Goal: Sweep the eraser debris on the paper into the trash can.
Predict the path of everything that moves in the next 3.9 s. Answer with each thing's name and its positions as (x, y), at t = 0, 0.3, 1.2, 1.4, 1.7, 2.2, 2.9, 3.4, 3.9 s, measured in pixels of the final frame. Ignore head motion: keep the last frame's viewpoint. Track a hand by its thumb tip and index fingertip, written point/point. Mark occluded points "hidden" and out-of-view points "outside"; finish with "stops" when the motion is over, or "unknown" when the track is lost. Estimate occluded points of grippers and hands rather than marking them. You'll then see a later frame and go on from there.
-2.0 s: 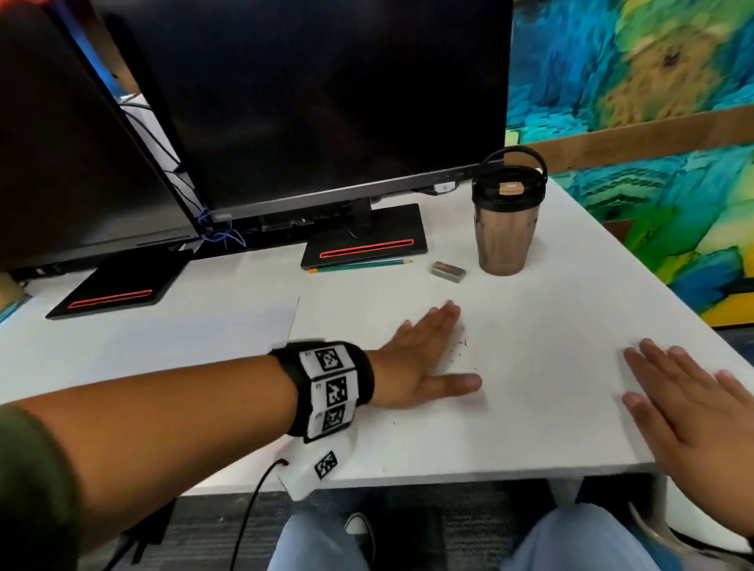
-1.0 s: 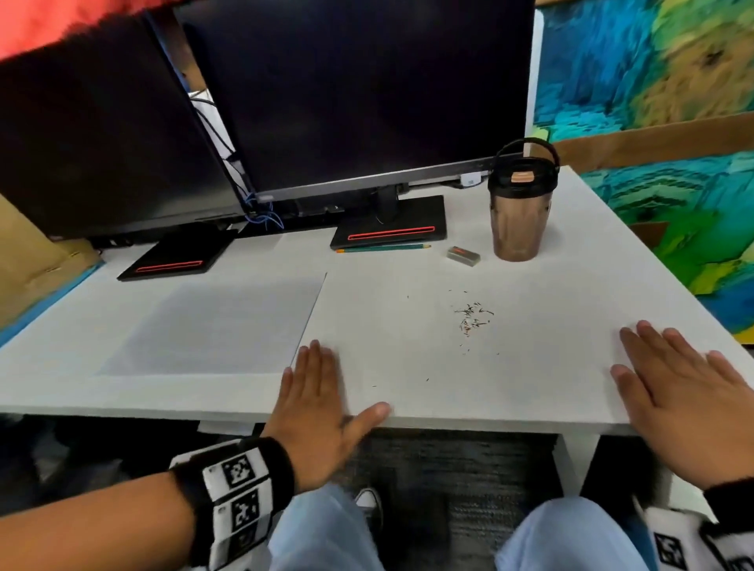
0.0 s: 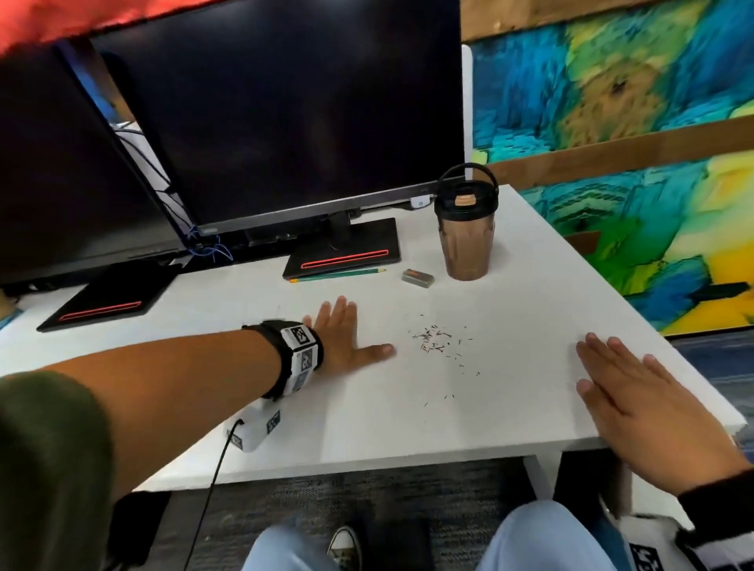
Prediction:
left hand: (401, 349)/(350, 304) (527, 387)/(501, 331) (581, 418)/(507, 328) (426, 486)/(359, 388) (579, 462)/(474, 369) (450, 420)/(393, 349) (527, 426)/(472, 330) (698, 433)/(608, 325) (577, 412)/(489, 336)
right hand: (582, 377)/(576, 332) (612, 403)/(594, 352) (659, 405)/(649, 396) (662, 407)/(648, 393) (658, 400)/(643, 388) (667, 409)/(635, 391) (677, 407)/(640, 384) (687, 403)/(643, 383) (708, 398)/(655, 381)

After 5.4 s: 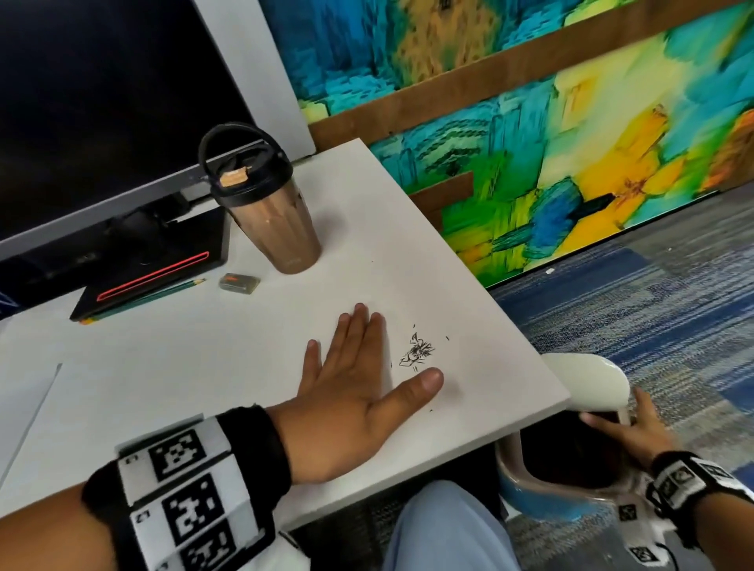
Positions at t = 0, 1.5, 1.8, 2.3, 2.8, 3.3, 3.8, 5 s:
dark eraser debris: (416, 351) (416, 351) (416, 351) (489, 333) hidden hidden hidden hidden
small blue trash can with white swing lid: (565, 438) (676, 405) (666, 394) (670, 384) (684, 384) (664, 385) (655, 389) (564, 415)
left hand: (446, 383)/(384, 308) (552, 311)/(446, 261) (447, 383)/(352, 324) (501, 304)/(400, 261) (706, 334)/(540, 269) (688, 417)/(522, 307) (571, 367)/(456, 294) (297, 508)/(270, 407)
right hand: (568, 420)/(618, 393) (679, 324)/outside (687, 313)/outside (699, 319)/outside (680, 332)/outside (675, 334)/outside (674, 334)/outside (576, 378)/(593, 353)

